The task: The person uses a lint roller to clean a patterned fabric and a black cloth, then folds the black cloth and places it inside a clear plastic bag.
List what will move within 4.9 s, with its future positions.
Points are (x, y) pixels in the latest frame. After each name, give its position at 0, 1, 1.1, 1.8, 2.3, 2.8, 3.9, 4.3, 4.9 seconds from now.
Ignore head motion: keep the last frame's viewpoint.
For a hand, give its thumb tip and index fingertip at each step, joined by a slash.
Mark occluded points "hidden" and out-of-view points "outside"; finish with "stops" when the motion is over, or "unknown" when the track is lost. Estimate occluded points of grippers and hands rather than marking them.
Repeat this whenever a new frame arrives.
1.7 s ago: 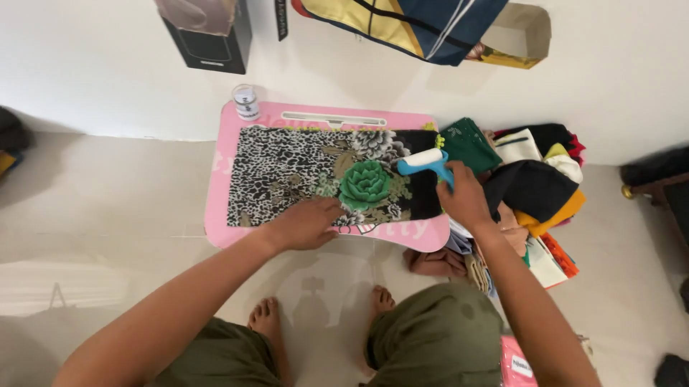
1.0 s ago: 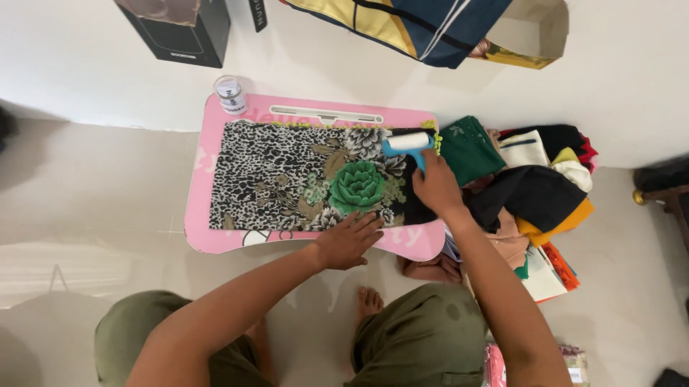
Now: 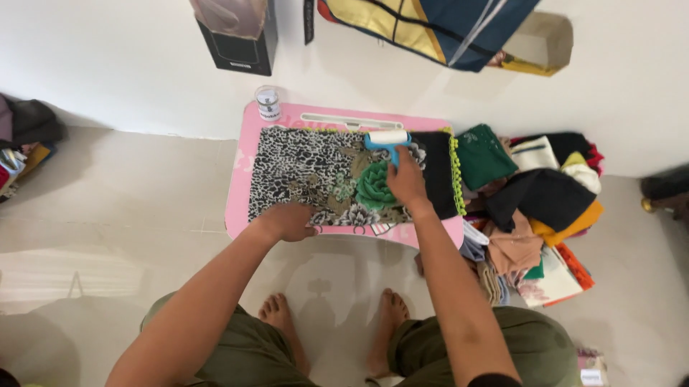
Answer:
blue lint roller: (390, 144) (356, 205) (342, 225) (316, 226) (305, 159) (281, 193) (333, 166) (464, 222) (324, 221)
left hand: (315, 230)/(311, 213) (301, 215)/(291, 200) (302, 213)/(293, 199) (292, 206)/(280, 191) (272, 194)/(263, 189) (256, 180)/(249, 173) (288, 218)/(276, 227) (286, 222)/(267, 228) (269, 210)/(259, 198)
right hand: (392, 163)/(396, 146) (358, 229)/(361, 208) (346, 252)/(347, 230) (318, 253)/(320, 232) (302, 176)/(308, 158) (280, 218)/(284, 199) (351, 180)/(349, 156) (487, 230)/(476, 219) (346, 225)/(333, 214)

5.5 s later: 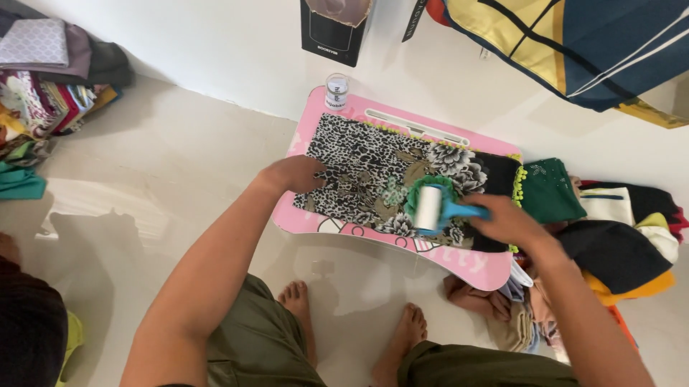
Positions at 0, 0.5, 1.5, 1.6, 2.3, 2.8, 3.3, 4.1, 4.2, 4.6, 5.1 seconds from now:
blue lint roller: (445, 209) (497, 202) (468, 189) (506, 202) (344, 144) (464, 174) (500, 202) outside outside (677, 122) (677, 122)
left hand: (324, 180)/(324, 167) (325, 184)/(314, 177) (319, 185)/(307, 188) (321, 183)/(308, 182) (324, 183)/(313, 185) (322, 178)/(309, 185) (333, 173)/(318, 176) (343, 187)/(335, 175) (345, 188)/(337, 178) (345, 189)/(339, 177) (365, 219)/(364, 202)
right hand: (472, 221)/(460, 204) (522, 209)/(511, 201) (491, 199)/(485, 184) (536, 214)/(523, 201) (365, 150)/(355, 136) (485, 184)/(479, 169) (505, 210)/(512, 203) (658, 139)/(675, 134) (655, 140)/(678, 134) (655, 195)/(640, 187) (492, 232)/(515, 242)

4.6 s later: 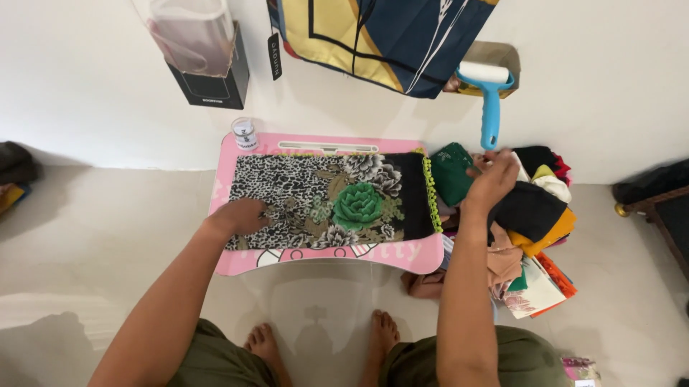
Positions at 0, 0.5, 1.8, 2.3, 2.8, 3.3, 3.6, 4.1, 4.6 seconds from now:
black floral patterned cloth with green pom-pom trim: (332, 201) (332, 201) (309, 202) (294, 203) (281, 214) (301, 205) (314, 207) (325, 159) (358, 134)
left hand: (271, 219)/(265, 210) (296, 241)/(293, 226) (346, 208)/(349, 213) (342, 216)/(350, 214) (326, 215)/(346, 200) (319, 176)/(337, 169) (289, 174)/(303, 168) (273, 105)/(282, 103) (265, 128)/(282, 123)
right hand: (510, 152)/(502, 149) (418, 220)/(441, 223) (359, 241)/(358, 212) (369, 206)/(322, 192) (336, 241)/(332, 219) (342, 227)/(337, 202) (378, 229)/(388, 215) (384, 141)/(393, 120) (425, 147)/(427, 117)

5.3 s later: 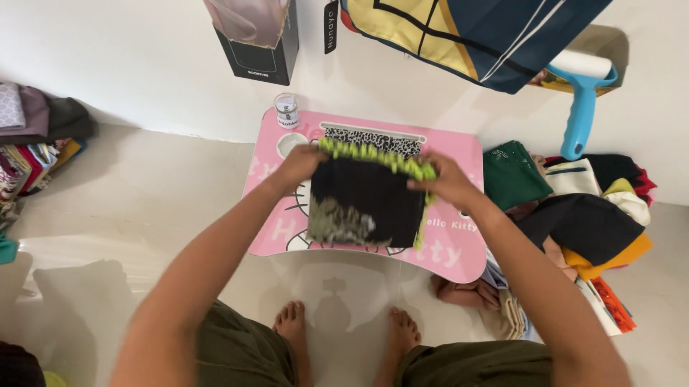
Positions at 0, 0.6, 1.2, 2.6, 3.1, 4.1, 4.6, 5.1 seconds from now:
black floral patterned cloth with green pom-pom trim: (368, 193) (373, 182) (373, 192) (390, 177) (396, 165) (394, 124) (373, 172) (373, 173)
left hand: (328, 155)/(327, 151) (332, 154)/(330, 135) (339, 204)/(321, 182) (342, 221)/(345, 188) (340, 198)/(341, 192) (323, 144)/(325, 133) (357, 228)/(359, 202) (350, 256)/(347, 212)
right hand: (409, 185)/(414, 159) (414, 158)/(427, 142) (415, 198)/(409, 179) (406, 236)/(403, 235) (434, 197)/(437, 194) (469, 151)/(478, 139) (425, 210)/(421, 190) (447, 184)/(445, 178)

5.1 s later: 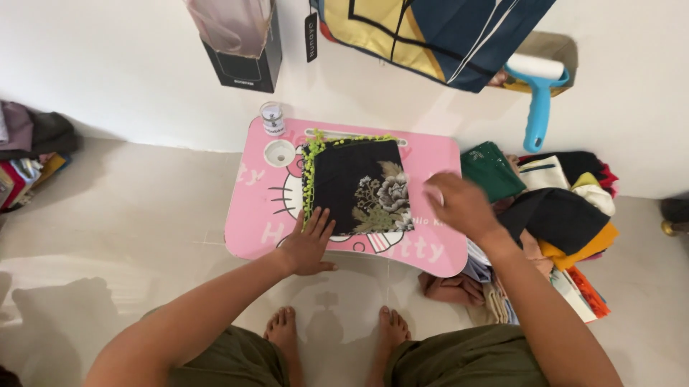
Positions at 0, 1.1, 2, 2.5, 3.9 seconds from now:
blue lint roller: (537, 91) (354, 199) (364, 171) (395, 225) (401, 216)
left hand: (337, 269)/(332, 224) (337, 274)/(349, 239) (339, 275)/(355, 246) (349, 273)/(365, 240) (330, 244)/(336, 228)
right hand: (428, 194)/(425, 187) (355, 211)/(356, 198) (364, 181)/(366, 169) (396, 241)/(399, 227) (402, 231)/(407, 218)

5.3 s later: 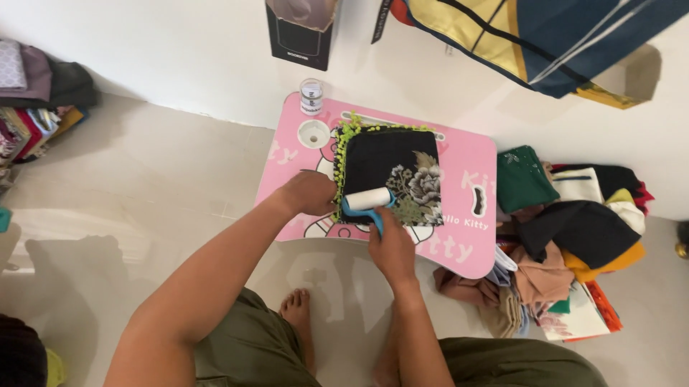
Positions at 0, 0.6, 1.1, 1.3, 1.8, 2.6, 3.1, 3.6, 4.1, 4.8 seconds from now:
blue lint roller: (371, 207) (450, 209) (441, 149) (469, 164) (655, 73) (622, 95) stops
black floral patterned cloth with green pom-pom trim: (389, 175) (389, 175) (389, 175) (389, 175) (389, 175) (389, 175) (388, 183) (396, 201) (417, 193) (404, 201)
left hand: (333, 208)/(323, 204) (349, 226)/(352, 209) (351, 227)/(343, 215) (352, 224)/(344, 212) (344, 223)/(336, 209) (341, 218)/(344, 209) (356, 257)/(368, 212) (347, 219)/(345, 207) (376, 145)/(366, 110) (341, 238)/(364, 223)
right hand: (373, 227)/(376, 208) (464, 221)/(454, 207) (430, 166)/(441, 151) (471, 180)/(476, 169) (627, 102)/(651, 82) (379, 224)/(396, 194) (358, 234)/(359, 225) (427, 226)/(417, 226) (477, 164)/(478, 159) (429, 263)/(421, 226)

